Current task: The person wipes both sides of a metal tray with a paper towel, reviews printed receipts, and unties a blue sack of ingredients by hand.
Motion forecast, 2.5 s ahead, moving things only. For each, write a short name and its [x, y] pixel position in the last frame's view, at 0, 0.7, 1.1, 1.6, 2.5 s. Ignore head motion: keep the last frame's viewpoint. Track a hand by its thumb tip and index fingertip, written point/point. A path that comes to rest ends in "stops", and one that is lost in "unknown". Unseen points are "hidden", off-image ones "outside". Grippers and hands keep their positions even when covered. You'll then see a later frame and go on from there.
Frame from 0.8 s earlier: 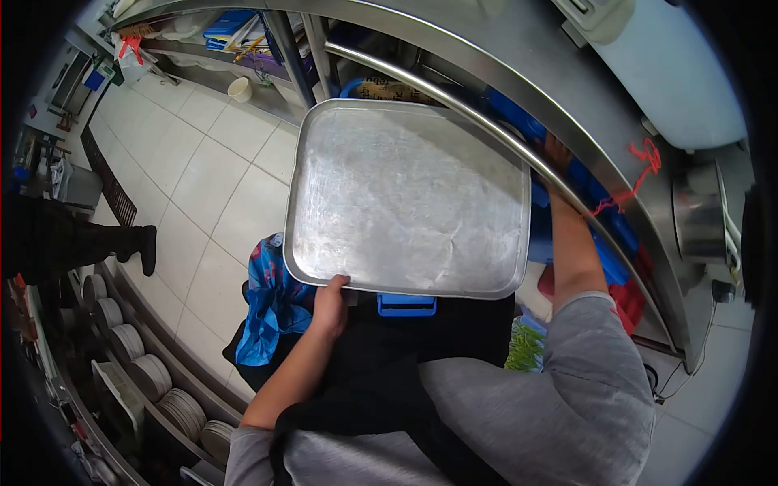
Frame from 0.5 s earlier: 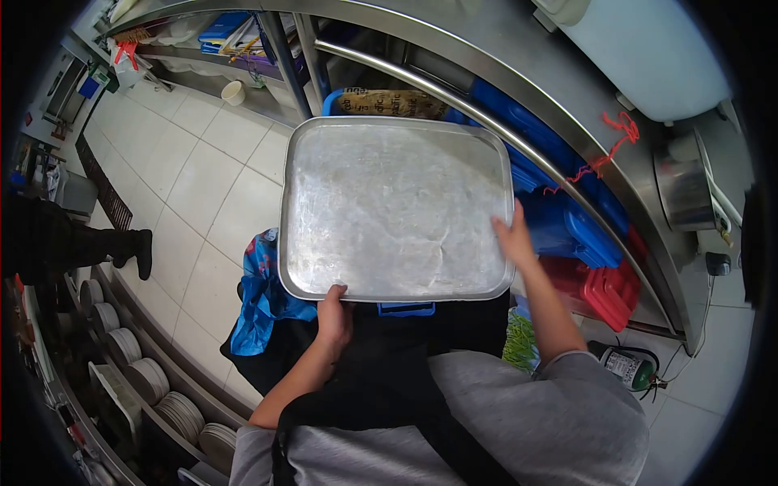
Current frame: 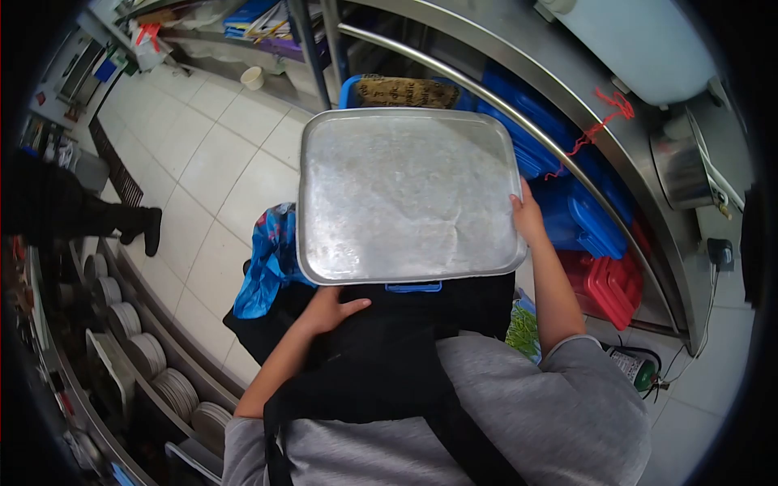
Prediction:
metal tray: [411, 197] [413, 179] [407, 175] stops
blue sack: [271, 258] [281, 254] [248, 244] [253, 257] [242, 258]
left hand: [366, 302]/[358, 272] [245, 259]/[242, 257] [186, 225]/[189, 230] [173, 222]/[177, 225] [256, 279]/[248, 285]
right hand: [513, 195]/[520, 175] [494, 181]/[510, 161] [271, 270]/[260, 261] [294, 336]/[272, 321] [286, 331]/[287, 326]

